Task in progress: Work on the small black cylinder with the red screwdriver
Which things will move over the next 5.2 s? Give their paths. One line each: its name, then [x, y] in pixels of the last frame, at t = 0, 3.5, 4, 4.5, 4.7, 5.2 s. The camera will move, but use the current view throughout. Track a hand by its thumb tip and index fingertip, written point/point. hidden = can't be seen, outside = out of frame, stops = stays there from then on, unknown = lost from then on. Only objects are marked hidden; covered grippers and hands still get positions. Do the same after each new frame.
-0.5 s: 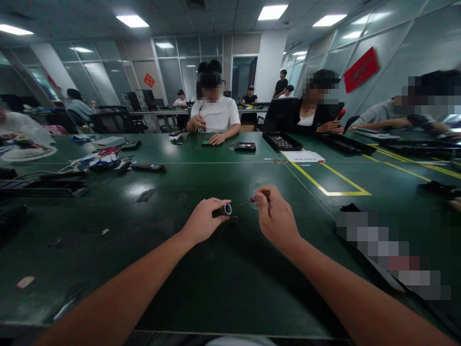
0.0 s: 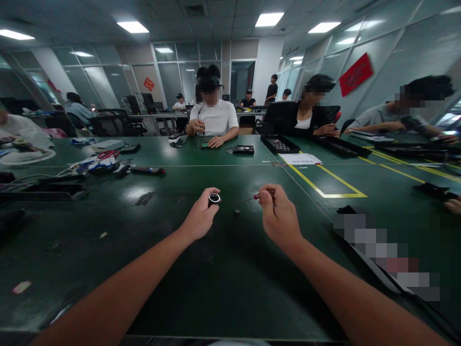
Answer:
red screwdriver: [254, 197] [249, 203] [248, 201] [243, 211] [242, 204] [242, 205]
small black cylinder: hidden hidden [160, 193] [216, 216] stops
right hand: [263, 192]/[259, 193] [254, 196]/[249, 199] [248, 200]/[244, 196] [249, 199]/[246, 203] [249, 197]/[246, 198] [247, 200]/[245, 199]

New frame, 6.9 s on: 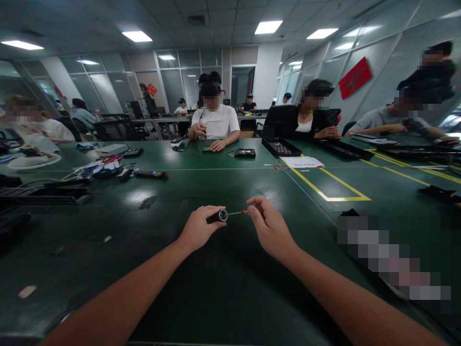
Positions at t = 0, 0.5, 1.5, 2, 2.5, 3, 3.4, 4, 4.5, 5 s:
red screwdriver: [244, 212] [246, 210] [253, 207] [248, 209] [247, 213] [246, 212] [246, 211] [251, 207] [249, 212] [248, 215]
right hand: [250, 206]/[245, 206] [250, 206]/[249, 204] [262, 193]/[259, 203] [259, 198]/[252, 209] [254, 204]/[245, 204] [252, 205]/[245, 201] [249, 207]/[249, 207] [259, 194]/[256, 201] [258, 200]/[250, 208] [255, 202]/[246, 206]

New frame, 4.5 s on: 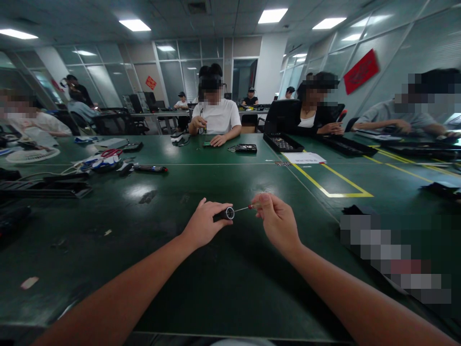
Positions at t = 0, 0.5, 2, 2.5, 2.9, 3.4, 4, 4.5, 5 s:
red screwdriver: [251, 207] [250, 210] [250, 204] [252, 202] [251, 203] [251, 205] [249, 205] [253, 203] [257, 198]
small round metal insert: [230, 213] [229, 214] [228, 215] [227, 212] [228, 212] [229, 214] [229, 217] [235, 226] [235, 226]
left hand: [230, 221]/[233, 205] [229, 221]/[233, 206] [228, 221]/[233, 207] [226, 218]/[231, 203] [227, 218]/[232, 204] [225, 219]/[231, 207] [226, 221]/[234, 209] [226, 215]/[227, 203] [235, 220]/[232, 216]
right hand: [260, 195]/[252, 203] [258, 197]/[248, 200] [255, 194]/[251, 201] [260, 190]/[256, 197] [257, 193]/[253, 199] [255, 195]/[253, 203] [255, 195]/[252, 202] [260, 192]/[257, 200] [265, 189]/[261, 196]

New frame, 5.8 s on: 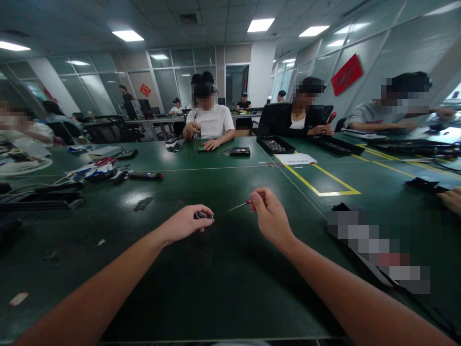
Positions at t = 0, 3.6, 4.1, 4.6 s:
right hand: [254, 193]/[250, 200] [246, 198]/[244, 205] stops

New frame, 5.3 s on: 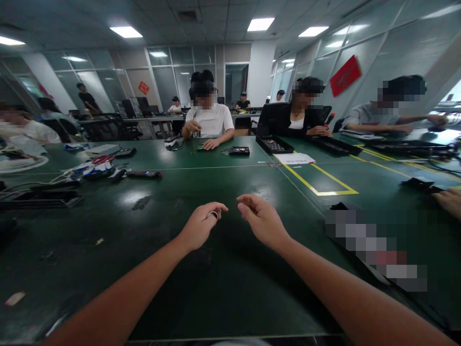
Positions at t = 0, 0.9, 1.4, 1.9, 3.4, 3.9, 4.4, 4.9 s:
red screwdriver: hidden [238, 205] [236, 210] [237, 210] [237, 214] [237, 212] [245, 208] [240, 206]
left hand: [216, 220]/[227, 213] [218, 219]/[220, 204] [219, 221]/[222, 206] [219, 221]/[222, 207] [219, 222]/[222, 208] [219, 222]/[223, 208] stops
right hand: [239, 205]/[235, 202] [242, 201]/[240, 200] [245, 200]/[235, 203] [243, 201]/[233, 203] [240, 206]/[234, 204] [241, 206]/[237, 203] [251, 192]/[248, 202] [244, 197]/[241, 202]

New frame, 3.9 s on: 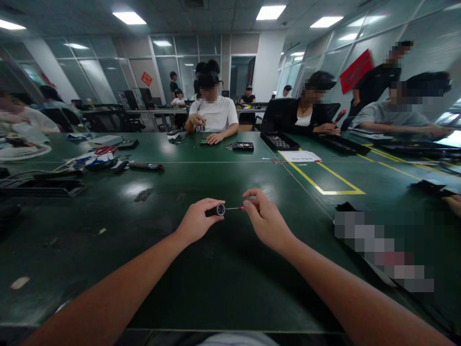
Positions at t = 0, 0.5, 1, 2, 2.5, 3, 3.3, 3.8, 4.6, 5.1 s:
red screwdriver: [241, 208] [250, 203] [245, 202] [239, 204] stops
right hand: [246, 201]/[242, 198] [257, 188]/[253, 198] [249, 192]/[246, 198] [242, 203]/[240, 202] [242, 201]/[240, 200] [240, 203]/[238, 201] [243, 199]/[242, 200] [241, 199]/[240, 201] [248, 195]/[241, 198] [247, 198]/[242, 196]

